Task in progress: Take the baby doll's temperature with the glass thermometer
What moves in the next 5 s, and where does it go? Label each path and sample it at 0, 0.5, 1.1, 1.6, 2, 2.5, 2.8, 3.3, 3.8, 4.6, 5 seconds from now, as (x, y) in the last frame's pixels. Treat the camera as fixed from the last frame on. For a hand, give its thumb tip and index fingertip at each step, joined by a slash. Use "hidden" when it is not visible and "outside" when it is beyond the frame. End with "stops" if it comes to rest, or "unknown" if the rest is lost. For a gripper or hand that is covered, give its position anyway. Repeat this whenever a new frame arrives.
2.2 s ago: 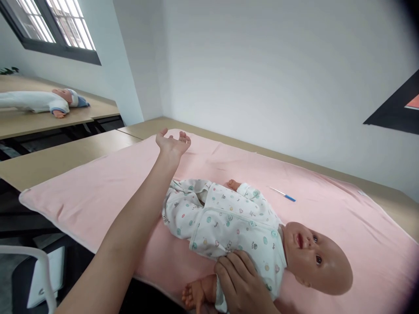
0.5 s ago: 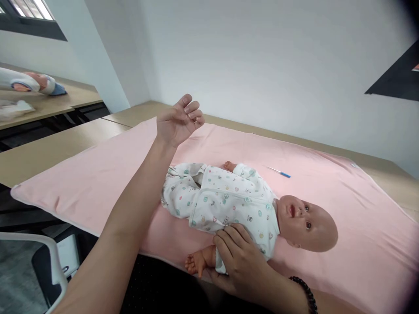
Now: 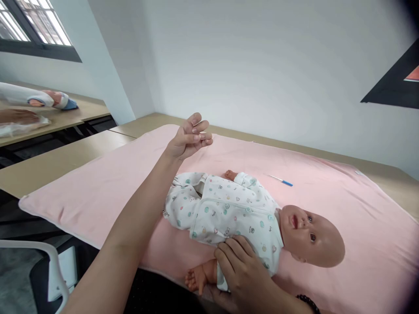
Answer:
glass thermometer with blue end: (281, 181) (281, 181) (281, 181) (281, 181) (281, 181) (281, 181) (281, 181) (281, 181) (281, 181) (296, 158) (275, 158)
left hand: (190, 119)/(189, 118) (190, 118)/(188, 122) (186, 120)/(187, 125) (200, 122)/(197, 126) (258, 186)/(230, 153) (259, 186)/(232, 162) (264, 189)/(239, 168) (246, 198)/(251, 191) (203, 113)/(179, 98) (225, 138)/(222, 125) (247, 153)/(248, 148)
right hand: (206, 283)/(213, 260) (208, 282)/(212, 258) (207, 283)/(212, 258) (214, 286)/(216, 261) (267, 186)/(265, 175) (262, 186)/(258, 181) (265, 187)/(261, 188) (288, 184)/(285, 186) (307, 180)/(307, 179) (311, 163)/(310, 163) (300, 166)/(301, 164)

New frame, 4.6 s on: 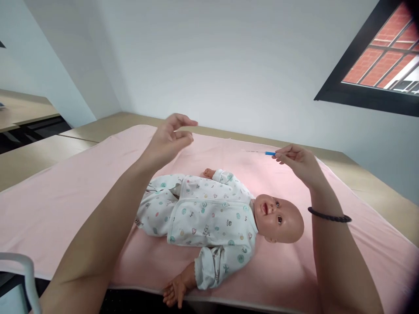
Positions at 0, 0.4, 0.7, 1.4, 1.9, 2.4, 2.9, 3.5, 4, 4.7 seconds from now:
glass thermometer with blue end: (263, 153) (240, 155) (238, 151) (267, 161) (332, 135) (267, 157) (261, 161) (263, 159) (272, 151) (279, 151)
left hand: (195, 138)/(191, 126) (215, 152)/(216, 147) (214, 151)/(211, 147) (132, 97)/(137, 104) (124, 100)/(129, 103) (132, 101)/(138, 107) (153, 110)/(158, 115) (203, 189)/(207, 180) unknown
right hand: (276, 156)/(276, 156) (263, 161)/(264, 158) (263, 156)/(260, 154) (291, 155)/(294, 156) (311, 148)/(310, 150) (298, 156)/(299, 158) (290, 154)/(293, 157) (287, 154)/(289, 156) (296, 152)/(297, 151) (299, 156)/(310, 151)

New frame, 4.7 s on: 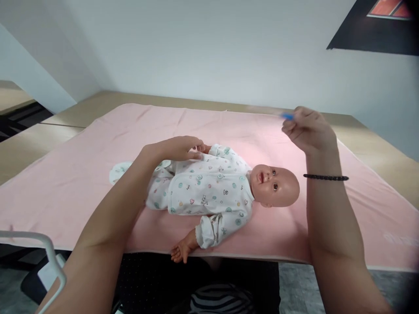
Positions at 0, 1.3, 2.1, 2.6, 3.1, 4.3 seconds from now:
glass thermometer with blue end: (278, 115) (253, 153) hidden hidden (256, 155) (256, 155)
doll's white patterned shirt: (212, 188) (219, 200) (219, 199) (215, 194) stops
left hand: (203, 157)/(204, 155) (239, 171)/(242, 174) (238, 175)/(236, 180) (219, 173)/(218, 177) (212, 174)/(215, 179) (217, 172)/(215, 178)
right hand: (300, 119)/(313, 111) (263, 157)/(252, 150) (249, 163)/(256, 168) (243, 173)/(230, 172) unknown

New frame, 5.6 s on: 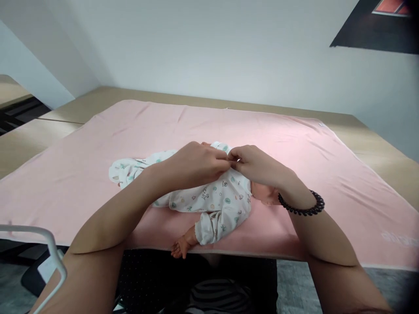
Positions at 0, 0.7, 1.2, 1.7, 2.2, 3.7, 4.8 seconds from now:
doll's white patterned shirt: (215, 192) (214, 192) (214, 191) (213, 191) (212, 193) (212, 192) (214, 206)
left hand: (217, 167)/(214, 173) (216, 165)/(213, 172) (202, 175)/(202, 175) (197, 171)/(195, 176) (197, 168)/(192, 171) (181, 178)/(182, 179) (175, 203)/(185, 206)
right hand: (233, 165)/(238, 171) (231, 169)/(232, 174) (235, 164)/(228, 168) (220, 165)/(212, 172) (210, 173)/(212, 179) (236, 191)/(230, 186) (246, 199)/(239, 199)

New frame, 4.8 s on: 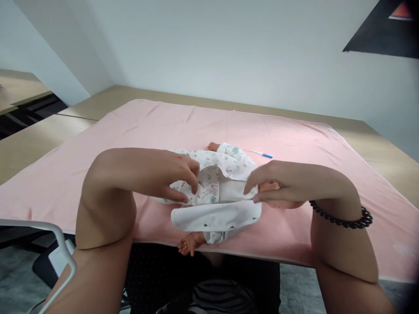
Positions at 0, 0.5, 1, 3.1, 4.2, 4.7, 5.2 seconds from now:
doll's white patterned shirt: (221, 206) (221, 201) (221, 202) (222, 200) (220, 200) (225, 193) (225, 192)
right hand: (255, 201)/(247, 200) (251, 174)/(249, 172) (271, 151)/(268, 144) unknown

